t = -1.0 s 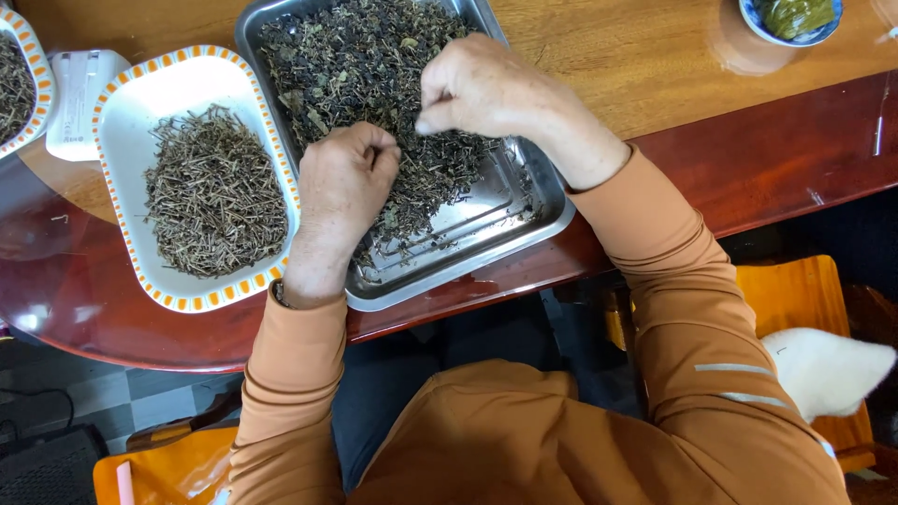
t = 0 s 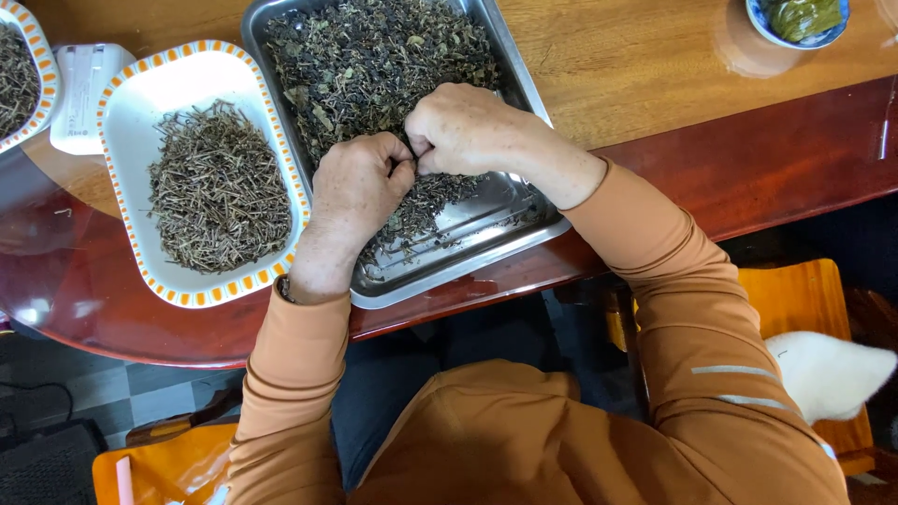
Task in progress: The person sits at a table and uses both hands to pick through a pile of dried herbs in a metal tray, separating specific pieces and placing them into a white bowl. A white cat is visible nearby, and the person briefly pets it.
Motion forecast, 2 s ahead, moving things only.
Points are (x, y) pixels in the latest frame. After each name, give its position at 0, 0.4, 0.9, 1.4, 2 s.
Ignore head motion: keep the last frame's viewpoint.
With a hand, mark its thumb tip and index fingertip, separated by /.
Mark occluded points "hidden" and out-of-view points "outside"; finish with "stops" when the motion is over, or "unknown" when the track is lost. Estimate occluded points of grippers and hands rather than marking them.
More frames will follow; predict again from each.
left hand: (403, 166)/(408, 165) (388, 132)/(396, 138) (352, 122)/(361, 120) (408, 154)/(412, 145) (410, 163)/(412, 152)
right hand: (422, 175)/(431, 168) (421, 136)/(416, 134) (431, 129)/(426, 125) (471, 108)/(469, 118) (504, 102)/(498, 122)

